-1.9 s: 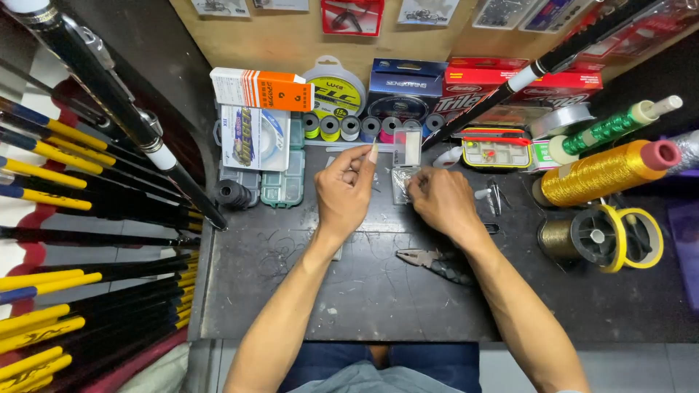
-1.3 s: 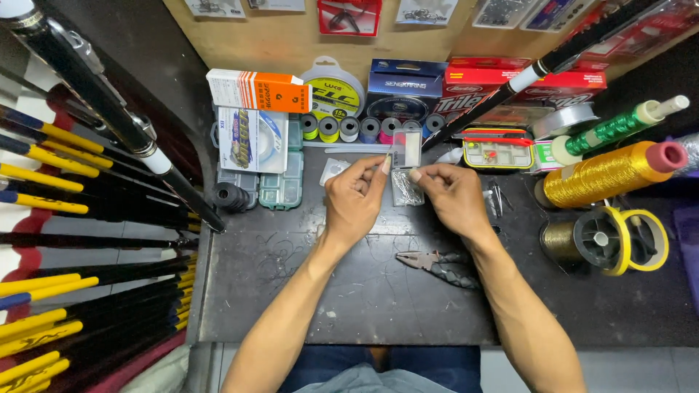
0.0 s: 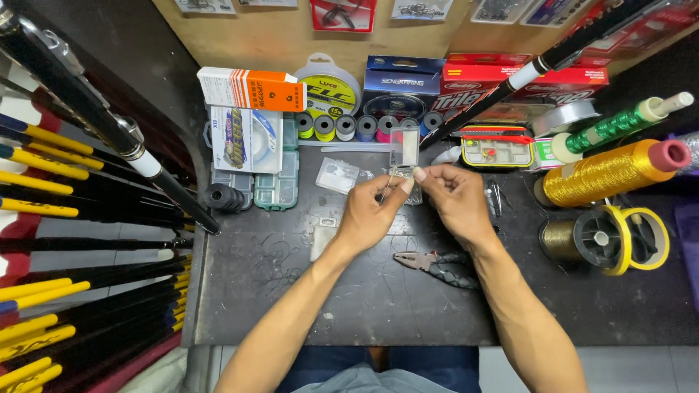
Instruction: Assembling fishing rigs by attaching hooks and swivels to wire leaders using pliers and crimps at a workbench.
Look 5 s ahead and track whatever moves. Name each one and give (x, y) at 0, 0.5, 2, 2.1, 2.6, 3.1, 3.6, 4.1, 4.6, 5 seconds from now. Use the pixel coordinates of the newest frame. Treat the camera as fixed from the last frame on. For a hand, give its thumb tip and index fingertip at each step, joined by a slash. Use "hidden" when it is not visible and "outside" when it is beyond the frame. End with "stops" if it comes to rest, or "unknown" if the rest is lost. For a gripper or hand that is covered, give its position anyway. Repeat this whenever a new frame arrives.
left hand: (410, 188)/(411, 186) (407, 184)/(410, 190) (386, 173)/(401, 179) (392, 170)/(405, 161) (407, 190)/(412, 182) (410, 191)/(410, 174) (406, 190)/(417, 175) (407, 185)/(411, 171) (400, 183)/(409, 169) (411, 196)/(425, 183)
right hand: (418, 172)/(418, 177) (418, 170)/(417, 176) (419, 180)/(416, 176) (427, 173)/(423, 169) (421, 180)/(421, 174) (424, 180)/(425, 175) (423, 180)/(423, 175) (441, 176)/(432, 172) (437, 177)/(428, 170) (428, 182)/(419, 170)

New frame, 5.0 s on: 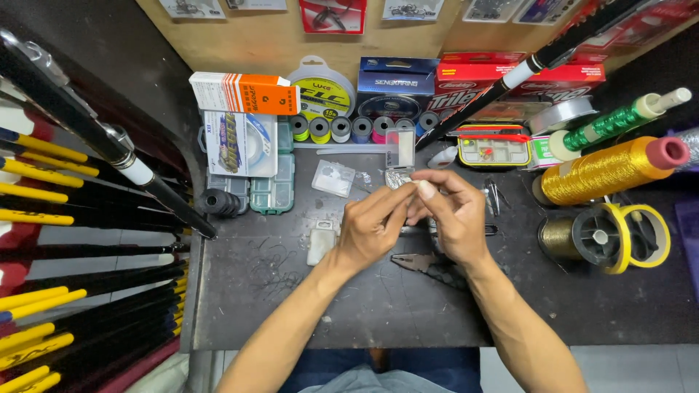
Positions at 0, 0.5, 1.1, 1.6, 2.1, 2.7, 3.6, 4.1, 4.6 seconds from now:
rusty pliers with dark wrapped handles: (433, 266) (433, 266) (433, 266) (433, 266) (433, 266) (435, 271) (496, 319) (491, 335) (491, 336)
tiny metal swivel: (415, 182) (415, 182) (418, 183) (414, 181) (414, 179) (402, 170) (415, 287) (429, 309) (430, 311)
left hand: (406, 199)/(420, 186) (402, 196)/(417, 185) (406, 197)/(419, 185) (402, 192)/(411, 179) (400, 191)/(409, 175) (394, 193)/(397, 174) (409, 302)/(410, 293) (415, 320)/(420, 311) (413, 324)/(421, 316)
right hand: (424, 184)/(414, 172) (422, 182)/(414, 180) (421, 185)/(415, 184) (424, 185)/(418, 176) (422, 181)/(420, 180) (437, 285)/(445, 253) (477, 330)/(523, 334) (473, 352)/(519, 355) (475, 355)/(521, 356)

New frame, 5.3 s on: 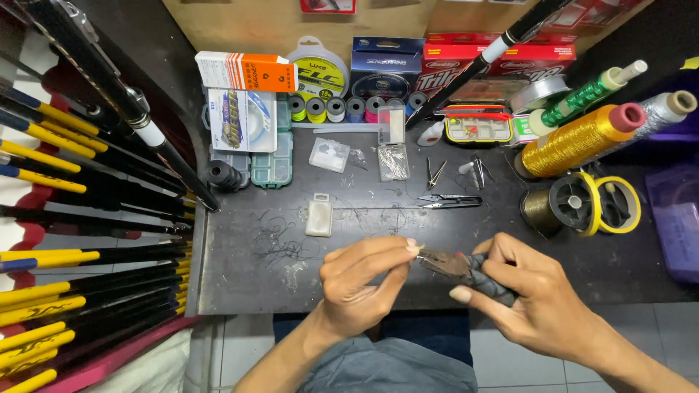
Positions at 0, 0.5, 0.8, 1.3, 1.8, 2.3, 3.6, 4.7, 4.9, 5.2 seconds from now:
rusty pliers with dark wrapped handles: (472, 272) (475, 272) (479, 272) (474, 284) (474, 286) (490, 280) (437, 273) (426, 257) (423, 249) (422, 239)
small translucent plastic case with hang tab: (319, 216) (319, 216) (319, 216) (319, 216) (319, 216) (319, 216) (362, 240) hidden hidden hidden
tiny metal swivel: (419, 252) (420, 255) (421, 253) (422, 255) (425, 256) (450, 257) (394, 255) hidden hidden hidden
left hand: (408, 250)/(414, 252) (408, 256)/(411, 253) (409, 255)/(411, 252) (412, 256)/(415, 253) (415, 258)/(421, 255) (416, 243)/(432, 238) (368, 217)/(387, 211) (384, 220)/(376, 210) (362, 209)/(359, 190) (380, 209)/(380, 191)
right hand: (458, 291)/(489, 296) (456, 287)/(500, 288) (478, 269)/(521, 297) (458, 299)/(480, 312) (455, 299)/(482, 309) (494, 285)/(472, 281) (432, 272)/(439, 285) (410, 257)/(418, 267) (413, 254)/(424, 253) (409, 248)/(443, 254)

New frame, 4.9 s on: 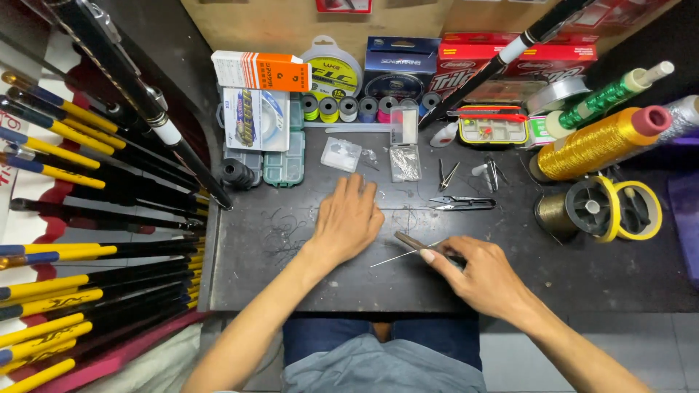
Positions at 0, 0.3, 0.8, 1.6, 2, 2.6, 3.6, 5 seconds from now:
rusty pliers with dark wrapped handles: (437, 252) (435, 243) (446, 256) (452, 265) (457, 261) (455, 275) (463, 256) (472, 241)
tiny metal swivel: hidden hidden (415, 222) (407, 240) (409, 234) (409, 255) hidden hidden
left hand: (374, 210)/(372, 190) (393, 210)/(394, 192) (414, 227)/(413, 218) (403, 241)/(401, 237) (404, 237)/(406, 236) (406, 258)/(404, 251) (367, 181)/(361, 188) (432, 259)/(433, 257)
right hand: (426, 256)/(436, 256) (422, 251)/(457, 257) (430, 264)/(459, 292) (428, 269)/(472, 286) (442, 259)/(487, 288) (432, 284)/(473, 295) (446, 265)/(480, 283) (475, 255)/(485, 248)

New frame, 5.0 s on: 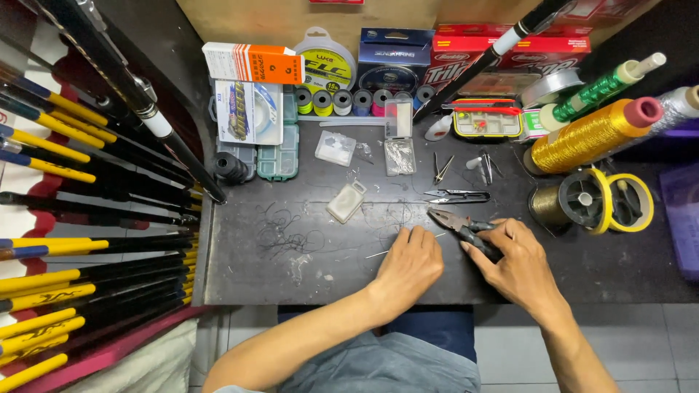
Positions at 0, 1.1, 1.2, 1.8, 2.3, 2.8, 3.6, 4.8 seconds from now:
rusty pliers with dark wrapped handles: (466, 231) (487, 202) stops
thin straight metal wire: (404, 243) (367, 138) (366, 137) hidden hidden hidden hidden hidden
tiny metal swivel: hidden hidden hidden (399, 153) (416, 140) (410, 146) (409, 142) (407, 150)
left hand: (427, 251)/(428, 248) (379, 136)/(380, 130) (378, 136)/(379, 131) (375, 140)/(377, 131) (391, 148)/(396, 136) (397, 154)/(405, 141) (399, 157)/(405, 142) (395, 164)/(411, 153)
right hand: (470, 246)/(480, 239) (399, 160)/(405, 156) (398, 161)/(403, 157) (404, 157)/(405, 158) (422, 144)/(419, 143) (413, 150)/(415, 150) (424, 144)/(419, 148) (412, 154)/(408, 150)

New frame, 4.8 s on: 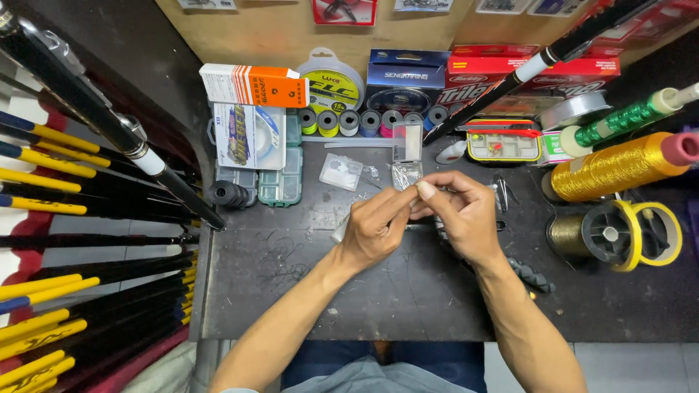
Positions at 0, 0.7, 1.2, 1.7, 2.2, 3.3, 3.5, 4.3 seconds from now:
rusty pliers with dark wrapped handles: (518, 270) (518, 270) (518, 270) (518, 270) (518, 270) (488, 275) (487, 276) (503, 357)
thin straight metal wire: hidden hidden hidden hidden hidden (391, 218) (390, 258) hidden
tiny metal swivel: (418, 183) (423, 187) (420, 181) (420, 184) (420, 185) (416, 196) (417, 235) (438, 326)
left hand: (405, 199)/(424, 190) (407, 197)/(421, 188) (406, 193)/(416, 181) (408, 195)/(418, 182) (409, 196)/(418, 183) (410, 217)/(415, 198) (407, 256)/(414, 236) (423, 332)/(427, 326)
right hand: (424, 188)/(419, 182) (425, 185)/(419, 188) (434, 179)/(425, 177) (427, 181)/(424, 181) (430, 180)/(425, 184) (482, 283)/(494, 254) (482, 282)/(490, 256) (482, 361)/(516, 366)

